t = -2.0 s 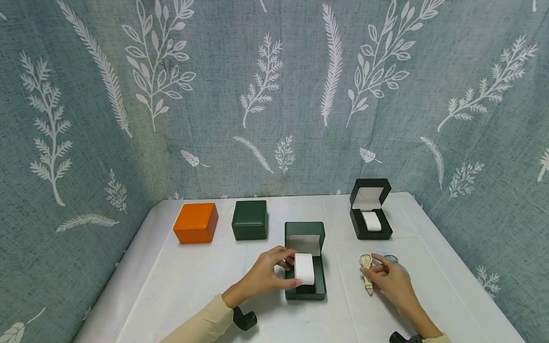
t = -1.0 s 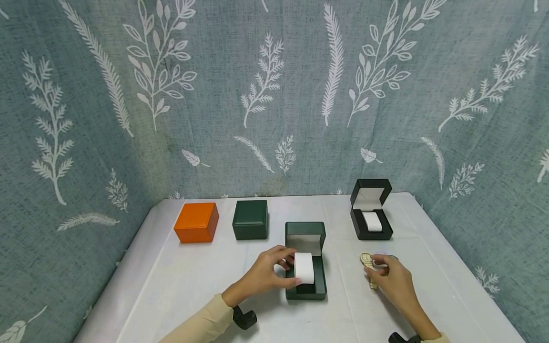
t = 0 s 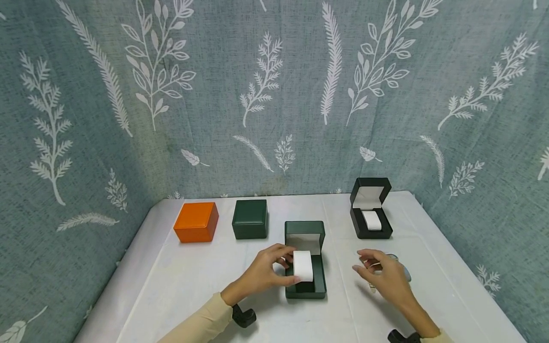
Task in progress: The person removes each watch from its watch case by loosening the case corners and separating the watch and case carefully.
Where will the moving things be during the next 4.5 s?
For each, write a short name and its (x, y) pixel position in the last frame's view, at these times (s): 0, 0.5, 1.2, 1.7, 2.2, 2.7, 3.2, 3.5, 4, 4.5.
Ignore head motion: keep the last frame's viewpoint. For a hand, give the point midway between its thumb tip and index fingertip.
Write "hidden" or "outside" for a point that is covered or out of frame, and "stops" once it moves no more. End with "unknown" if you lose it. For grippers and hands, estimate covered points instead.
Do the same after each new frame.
right hand: (348, 260) (330, 260) (315, 264) (311, 265) stops

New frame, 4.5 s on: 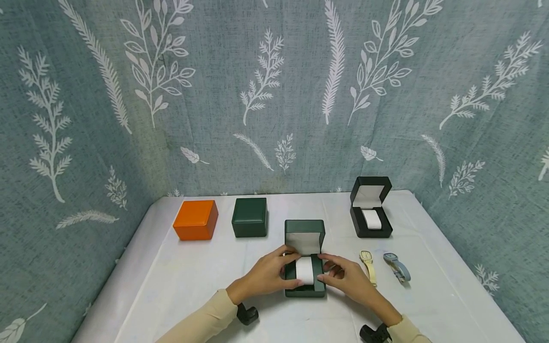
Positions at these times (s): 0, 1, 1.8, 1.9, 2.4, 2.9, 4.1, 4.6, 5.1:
white watch cushion: (305, 270) (304, 270) (305, 268) (306, 265) (313, 245) (319, 230) (324, 217) stops
green watch case: (305, 259) (305, 258) (306, 256) (306, 254) (313, 233) (319, 220) (325, 206) stops
left hand: (295, 267) (279, 269) (283, 267) (283, 265) (290, 244) (298, 229) (306, 216) stops
right hand: (311, 265) (313, 273) (312, 273) (312, 271) (319, 249) (325, 234) (329, 220) stops

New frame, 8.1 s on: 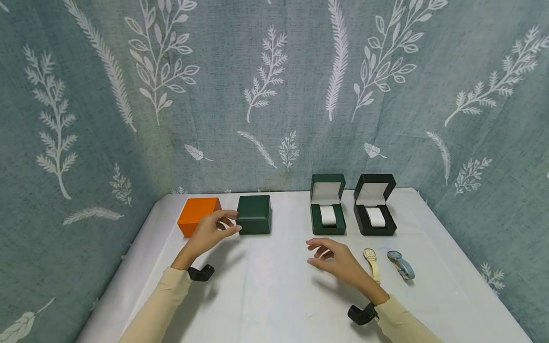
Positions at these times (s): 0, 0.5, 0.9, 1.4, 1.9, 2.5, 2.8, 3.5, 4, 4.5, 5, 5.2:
green watch case: (254, 214) (254, 214) (254, 214) (254, 214) (254, 215) (254, 215) (253, 215) (255, 216) (259, 222) (266, 227) (273, 239) (277, 243)
left hand: (233, 221) (232, 211) (235, 207) (236, 206) (236, 207) (234, 208) (234, 208) (236, 210) (240, 216) (243, 221) (250, 231) (253, 237)
right hand: (300, 251) (280, 235) (271, 228) (265, 226) (262, 222) (260, 221) (260, 222) (261, 225) (266, 230) (273, 235) (280, 248) (284, 253)

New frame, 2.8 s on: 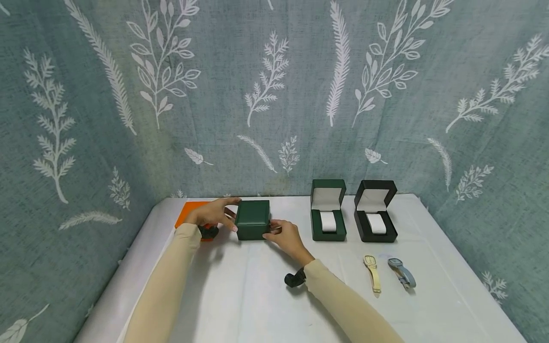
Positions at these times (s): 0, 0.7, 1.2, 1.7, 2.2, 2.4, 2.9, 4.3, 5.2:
green watch case: (253, 220) (254, 221) (259, 227) (266, 232) (273, 244) (276, 249) (283, 261) (288, 274) (288, 276)
left hand: (234, 212) (235, 214) (239, 221) (243, 225) (249, 237) (252, 242) (258, 253) (263, 265) (265, 271)
right hand: (259, 227) (261, 230) (265, 235) (273, 240) (280, 254) (284, 259) (291, 272) (298, 286) (301, 272)

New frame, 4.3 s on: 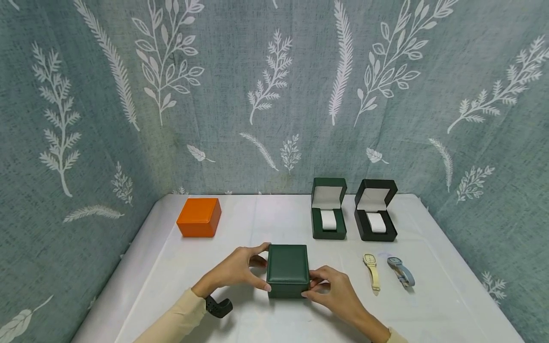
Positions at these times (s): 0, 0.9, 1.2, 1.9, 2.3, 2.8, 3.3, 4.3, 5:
left hand: (263, 261) (265, 268) stops
right hand: (298, 283) (301, 269) (298, 267) (294, 270) (292, 269) (293, 264) (293, 258) (294, 248) (298, 237)

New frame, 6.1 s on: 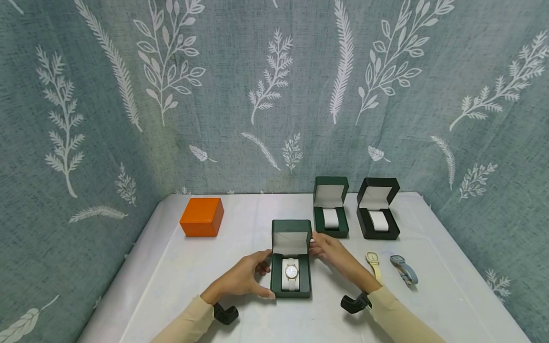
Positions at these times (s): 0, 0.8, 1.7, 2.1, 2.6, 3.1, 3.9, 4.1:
left hand: (268, 270) (267, 270) (268, 269) (266, 266) (276, 270) stops
right hand: (304, 234) (299, 264) (299, 268) stops

